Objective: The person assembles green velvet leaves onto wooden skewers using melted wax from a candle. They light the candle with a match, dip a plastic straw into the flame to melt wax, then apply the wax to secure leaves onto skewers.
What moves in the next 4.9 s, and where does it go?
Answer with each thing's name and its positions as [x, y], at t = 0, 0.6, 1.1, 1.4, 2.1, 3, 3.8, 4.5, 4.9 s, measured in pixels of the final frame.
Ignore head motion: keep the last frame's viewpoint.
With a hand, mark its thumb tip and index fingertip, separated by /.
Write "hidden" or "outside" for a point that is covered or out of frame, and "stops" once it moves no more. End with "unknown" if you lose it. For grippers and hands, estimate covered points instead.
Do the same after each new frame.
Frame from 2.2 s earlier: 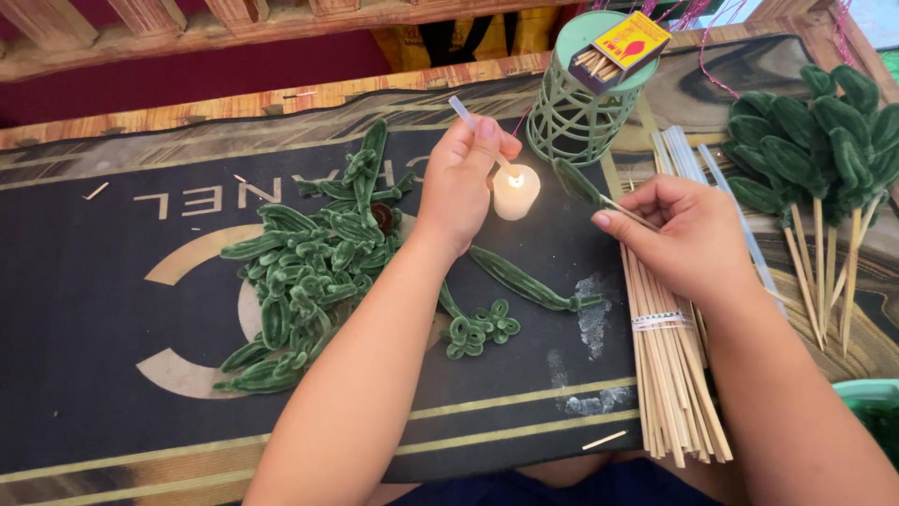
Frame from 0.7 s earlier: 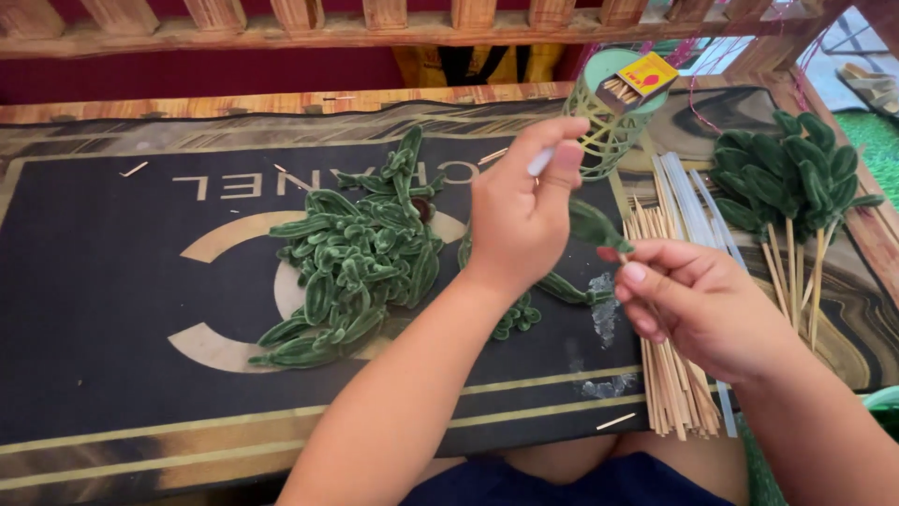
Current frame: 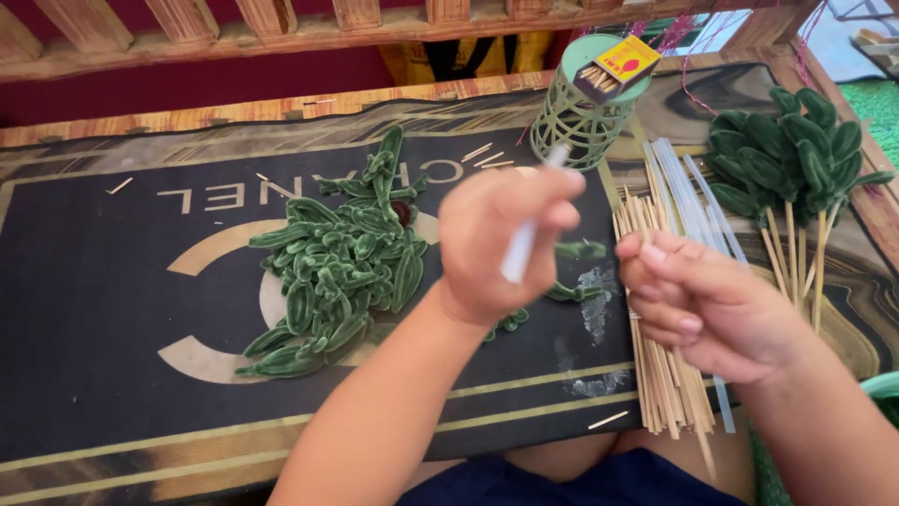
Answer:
translucent glue stick: [530, 232] [630, 297] [582, 198] [589, 193] [590, 216] [640, 252] [509, 168] [511, 169] [524, 185]
green velvet leaf: [598, 226] [628, 230] [647, 266] [644, 271] [636, 285] [663, 250] [597, 197] [599, 198] [618, 206]
wooden skewer: [680, 358] [612, 377] [676, 295] [673, 296] [670, 296] [678, 293] [648, 339] [651, 345] [679, 311]
left hand: [561, 211]/[568, 188] [635, 295]/[669, 258] [622, 214]/[619, 204] [631, 216]/[628, 221] [632, 216]/[607, 223] [655, 258]/[646, 277] [585, 188]/[524, 164] [586, 192]/[528, 166] [601, 199]/[540, 177]
right hand: [648, 259]/[624, 254] [617, 282]/[629, 285] [643, 253]/[642, 242] [640, 255]/[638, 248] [631, 274]/[637, 258] [670, 230]/[652, 231] [623, 295]/[581, 257] [628, 306]/[617, 270] [664, 299]/[646, 277]

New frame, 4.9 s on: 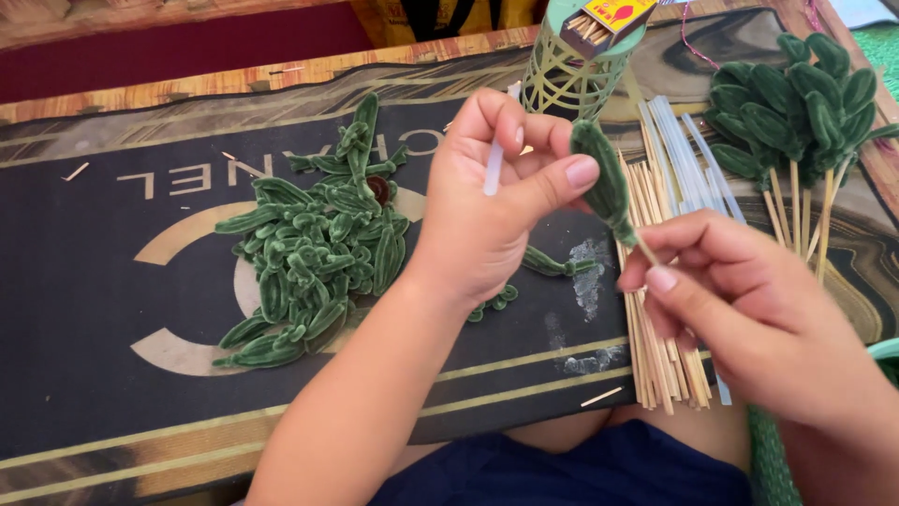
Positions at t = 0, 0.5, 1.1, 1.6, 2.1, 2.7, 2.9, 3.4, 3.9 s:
translucent glue stick: [496, 157] [514, 180] [521, 181] [530, 178] [533, 184] [535, 180] [501, 160] [463, 104] [458, 141]
green velvet leaf: [603, 177] [616, 184] [620, 186] [620, 191] [617, 212] [613, 222] [615, 198] [606, 170] [591, 175]
wooden skewer: [671, 290] [716, 263] hidden hidden [763, 263] [721, 254] [725, 247] [731, 234] [724, 233]
left hand: [582, 171]/[514, 147] [598, 182]/[530, 171] [603, 192]/[537, 177] [604, 178]/[543, 179] [599, 182]/[544, 190] [599, 181]/[551, 184] [559, 136]/[530, 148] [403, 95]/[490, 65] [493, 120]/[498, 110]
right hand: [655, 276]/[636, 254] [634, 243]/[668, 231] [641, 220]/[679, 230] [641, 217]/[681, 228] [638, 228]/[681, 241] [632, 248]/[665, 256] [643, 225]/[679, 248] [635, 194]/[661, 216] [619, 195]/[644, 211]

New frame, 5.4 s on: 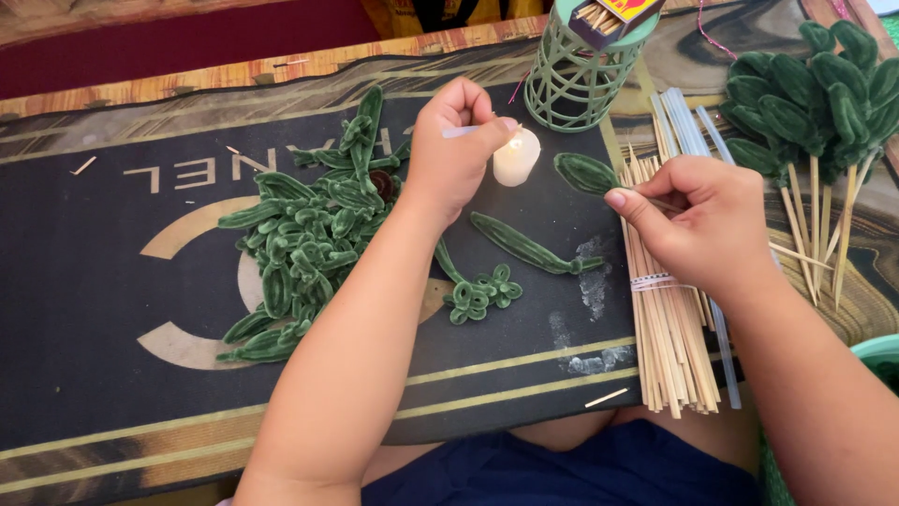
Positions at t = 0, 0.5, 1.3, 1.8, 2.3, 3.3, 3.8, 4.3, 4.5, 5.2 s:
translucent glue stick: [471, 131] [485, 107] [480, 96] stops
left hand: [510, 121]/[481, 127] [511, 108]/[505, 100] [490, 83]/[502, 103] stops

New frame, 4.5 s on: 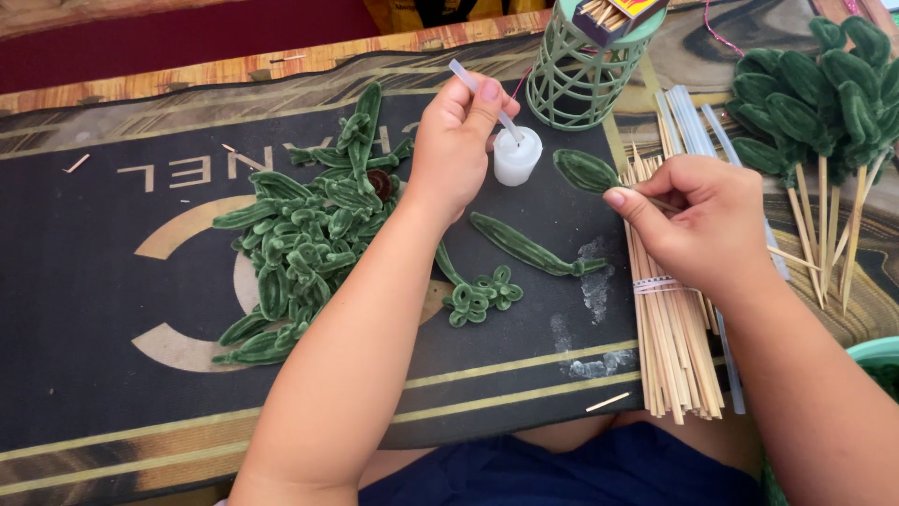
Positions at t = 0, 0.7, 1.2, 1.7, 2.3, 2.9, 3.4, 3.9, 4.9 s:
translucent glue stick: [485, 97] [483, 96] [481, 97] [467, 88] [535, 143] [560, 168] [561, 170] [604, 162] [632, 171]
green velvet leaf: [586, 171] [585, 172] [581, 154] [587, 129] [570, 89] [571, 87] [567, 88] [576, 83] [606, 58]
wooden skewer: [719, 228] [719, 228] [681, 216] [689, 244] [655, 241] [650, 250] [652, 247] [654, 241] [659, 235]
left hand: [492, 82]/[506, 102] [490, 81]/[506, 101] [485, 80]/[500, 101] [466, 68]/[484, 86] [584, 149]/[561, 136] [605, 163]/[589, 166] [604, 162]/[589, 169] [604, 175]/[606, 177] [625, 207]/[628, 203]
right hand: [613, 191]/[640, 207] [613, 193]/[640, 208] [615, 210]/[623, 180] [647, 186]/[634, 156] [630, 204]/[621, 176] [630, 205]/[620, 191] [624, 209]/[619, 192] [632, 210]/[628, 191] [643, 205]/[648, 193]

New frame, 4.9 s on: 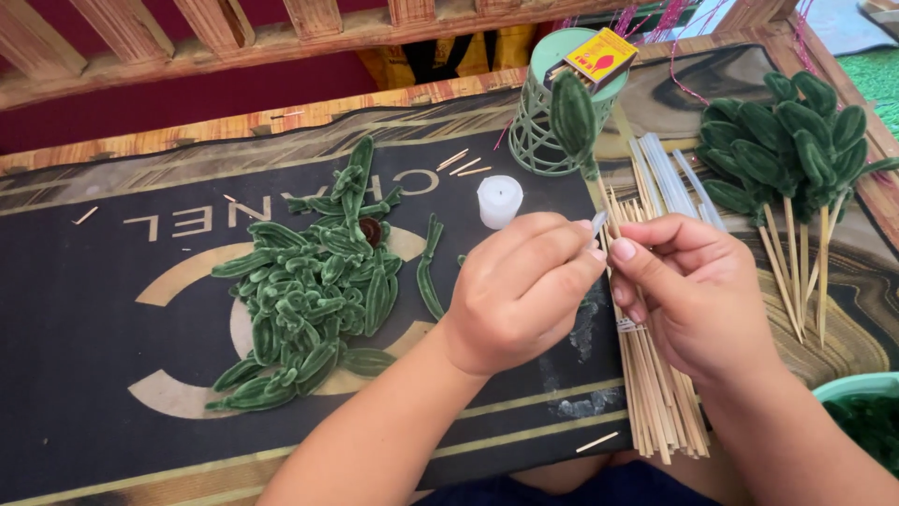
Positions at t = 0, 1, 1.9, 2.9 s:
translucent glue stick: [594, 228] [551, 245] [520, 173] [320, 172]
green velvet leaf: [573, 119] [578, 122] [705, 71] [600, 98]
wooden skewer: [632, 278] [632, 277] [677, 241] [626, 270]
left hand: [589, 260]/[593, 255] [585, 236]/[572, 243] [484, 237]/[503, 244] [336, 254]/[337, 238]
right hand: [616, 251]/[620, 240] [627, 254]/[622, 240] [683, 218]/[679, 207] [624, 229]/[616, 220]

